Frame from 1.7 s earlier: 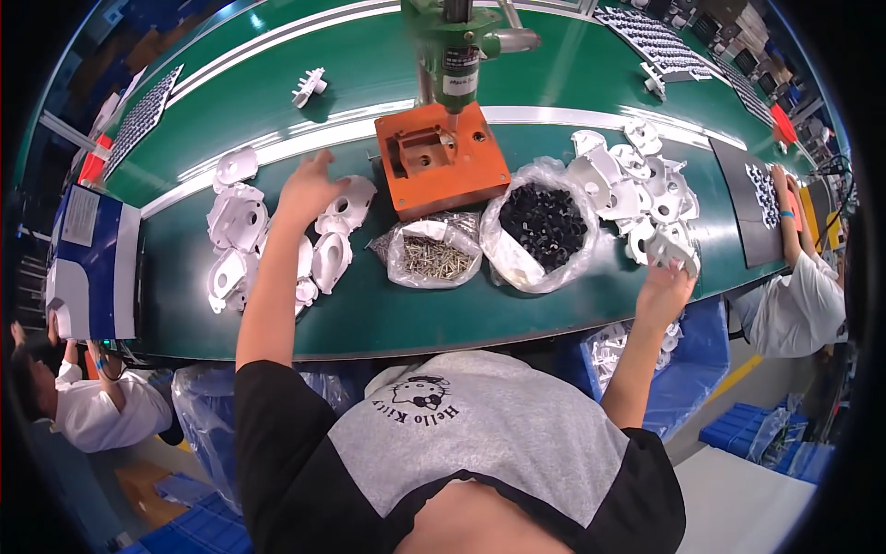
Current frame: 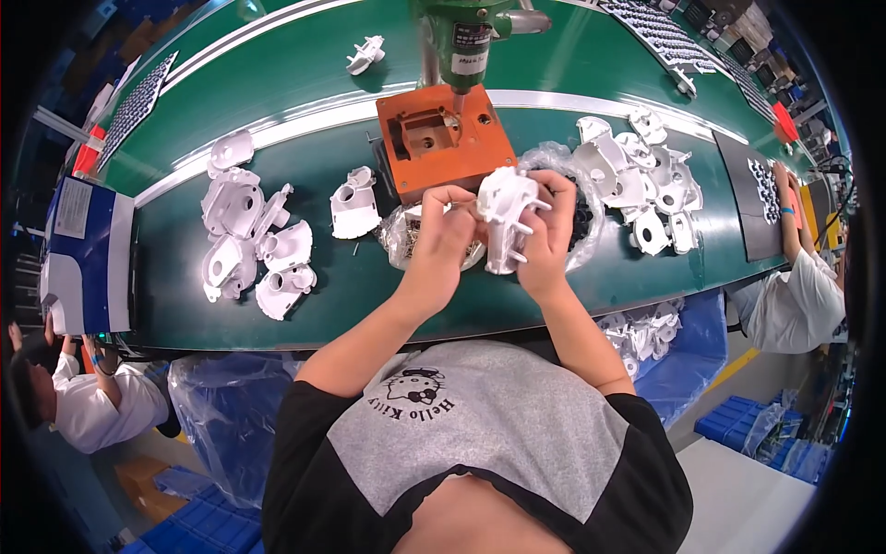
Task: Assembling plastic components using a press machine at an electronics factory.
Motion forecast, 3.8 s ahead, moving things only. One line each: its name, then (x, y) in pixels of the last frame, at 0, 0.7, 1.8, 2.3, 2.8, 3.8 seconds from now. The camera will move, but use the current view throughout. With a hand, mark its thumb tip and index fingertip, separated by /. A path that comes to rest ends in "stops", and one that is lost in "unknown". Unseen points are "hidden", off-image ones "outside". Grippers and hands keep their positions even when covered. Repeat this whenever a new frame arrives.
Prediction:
white plastic housing with tube socket: (498, 233) (451, 137) (463, 134) (457, 134) (449, 131) (466, 139)
left hand: (473, 210)/(471, 198) (448, 164)/(445, 150) (457, 159)/(466, 137) (445, 155)/(454, 140) (438, 154)/(446, 140) (460, 165)/(468, 146)
right hand: (513, 211)/(527, 171) (536, 202)/(539, 182) (537, 202)/(540, 196) unknown

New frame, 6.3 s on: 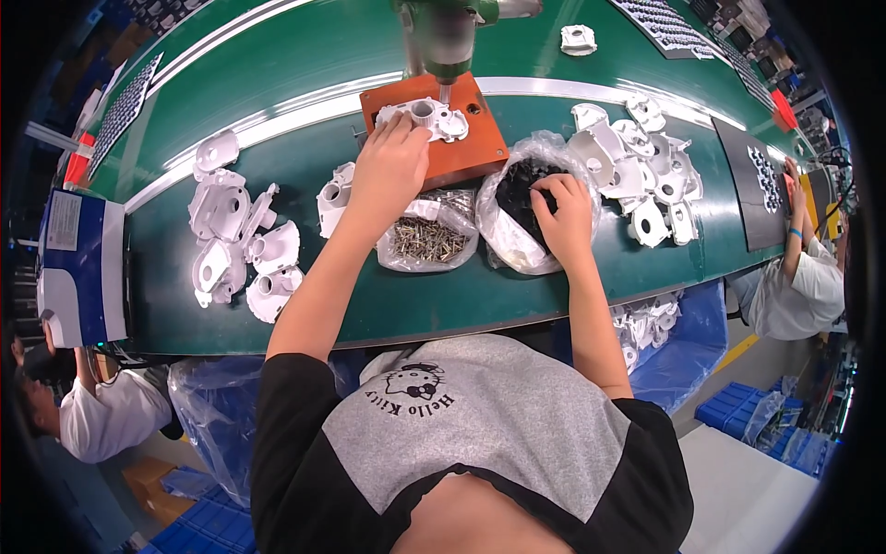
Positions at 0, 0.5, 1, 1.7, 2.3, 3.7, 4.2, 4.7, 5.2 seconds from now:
small black plastic cap: hidden hidden hidden hidden (541, 142) (447, 110) stops

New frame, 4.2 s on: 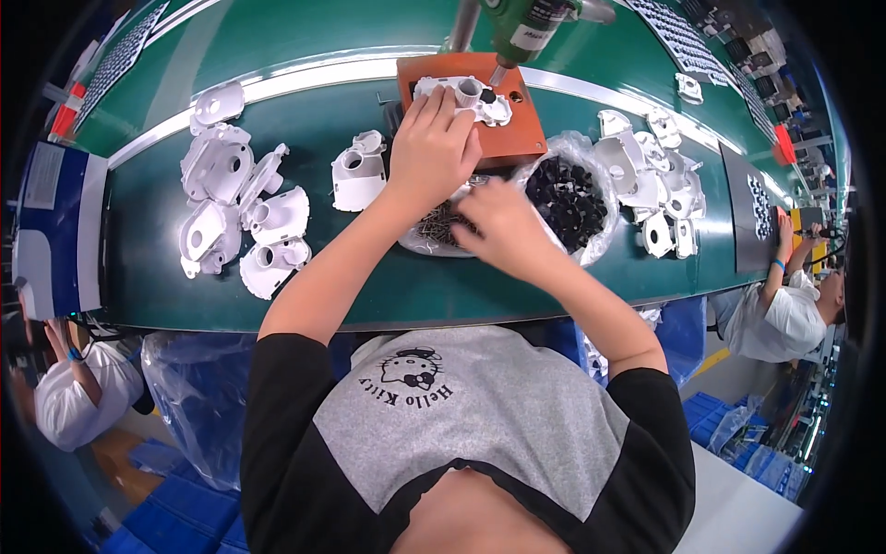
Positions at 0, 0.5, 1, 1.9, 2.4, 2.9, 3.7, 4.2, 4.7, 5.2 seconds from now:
small metal pin: hidden hidden hidden (477, 201) (479, 201) (476, 198) (528, 138) (495, 94) (492, 93) (486, 90)
right hand: (463, 223)/(460, 207) (448, 228)/(451, 218) (448, 227)/(452, 218) (488, 203)/(476, 188) (486, 202)/(484, 196) (484, 202)/(482, 196) (536, 136)/(533, 126) (505, 96)/(506, 93) (500, 96)/(503, 92) (492, 88)/(493, 84)

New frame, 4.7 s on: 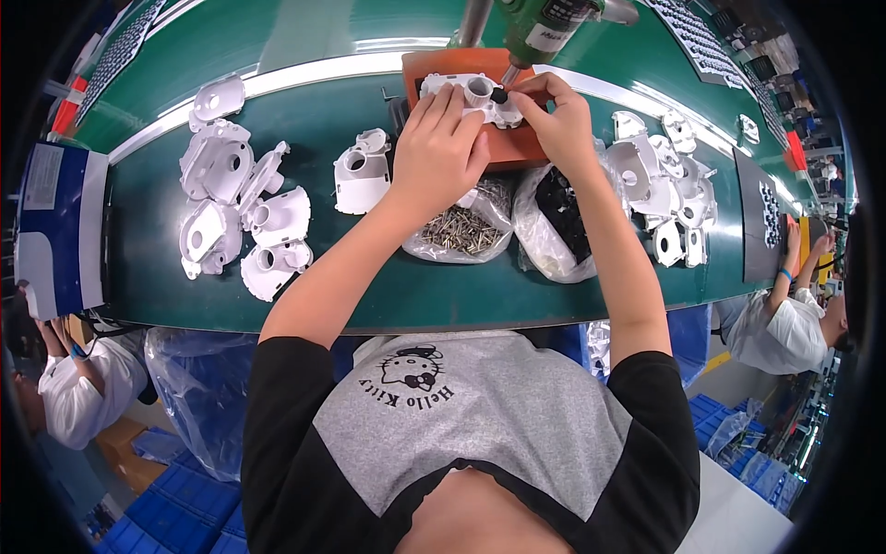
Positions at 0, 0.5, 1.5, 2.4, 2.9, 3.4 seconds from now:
left hand: (480, 135)/(475, 114) (479, 135)/(475, 115) (477, 131)/(472, 112) (473, 138)/(468, 117) (474, 134)/(475, 109) (495, 112)/(482, 76)

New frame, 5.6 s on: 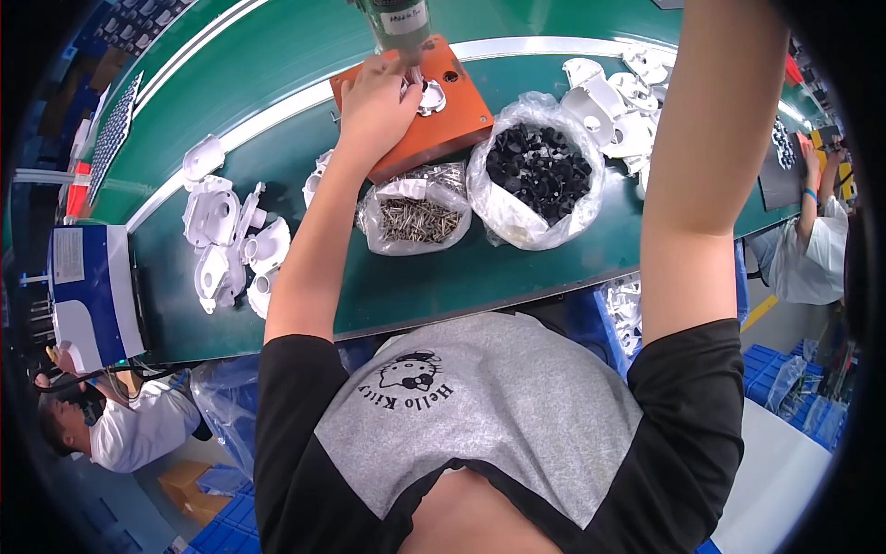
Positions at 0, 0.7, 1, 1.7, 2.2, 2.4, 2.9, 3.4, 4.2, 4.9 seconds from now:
white plastic housing with tube socket: (421, 96) (406, 99) (394, 96) (380, 97) (398, 95) (291, 195) (274, 158) (287, 129) (260, 40) (260, 40)
white plastic cover with round hole: hidden hidden hidden hidden hidden (337, 219) (304, 185) (306, 134) (263, 48) (263, 48)
white plastic housing with tube socket: (316, 180) (316, 180) (316, 180) (316, 180) (316, 180) (316, 180) (316, 180) (316, 180) (330, 193) (416, 242)
white plastic cover with round hole: (592, 109) (592, 109) (592, 109) (592, 109) (592, 109) (592, 109) (592, 109) (592, 109) (596, 106) (449, 209)
small black plastic cap: (418, 89) (418, 89) (418, 89) (418, 89) (380, 112) (359, 125) hidden hidden hidden hidden
metal press lever with red knob: hidden hidden hidden (559, 44) outside hidden hidden hidden hidden hidden
left hand: (412, 86)/(410, 66) (426, 94)/(400, 63) (437, 104)/(404, 73) (418, 102)/(400, 72) (376, 99)/(350, 58) (382, 152)/(360, 112) (330, 137)/(379, 145) (286, 120)/(272, 121) (339, 195)/(316, 169) (405, 197)/(457, 187)

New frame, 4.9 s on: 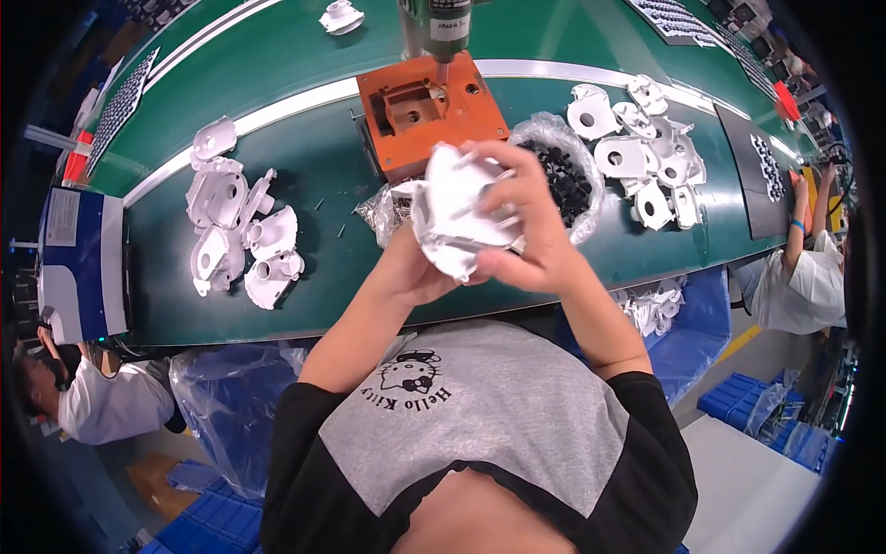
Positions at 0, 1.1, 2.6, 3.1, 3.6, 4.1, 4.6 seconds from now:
white plastic housing with tube socket: (440, 229) (465, 237) (427, 127) (436, 93) (425, 99) (422, 102) (417, 98)
white plastic cover with round hole: (468, 205) (482, 227) (418, 134) hidden hidden hidden hidden
small black plastic cap: hidden hidden (589, 176) (578, 193) (590, 180) (462, 87) (445, 90)
left hand: (425, 192)/(472, 188) (456, 223)/(488, 236) (409, 154)/(398, 137) (428, 117)/(420, 105) (444, 141)/(428, 117) (454, 160)/(432, 120) (455, 159)/(430, 111)
right hand: (479, 248)/(493, 197) (491, 267)/(496, 235) (584, 177)/(586, 168) (573, 193)/(579, 193) (586, 184)/(595, 178) (475, 92)/(473, 79) (452, 112)/(449, 95)

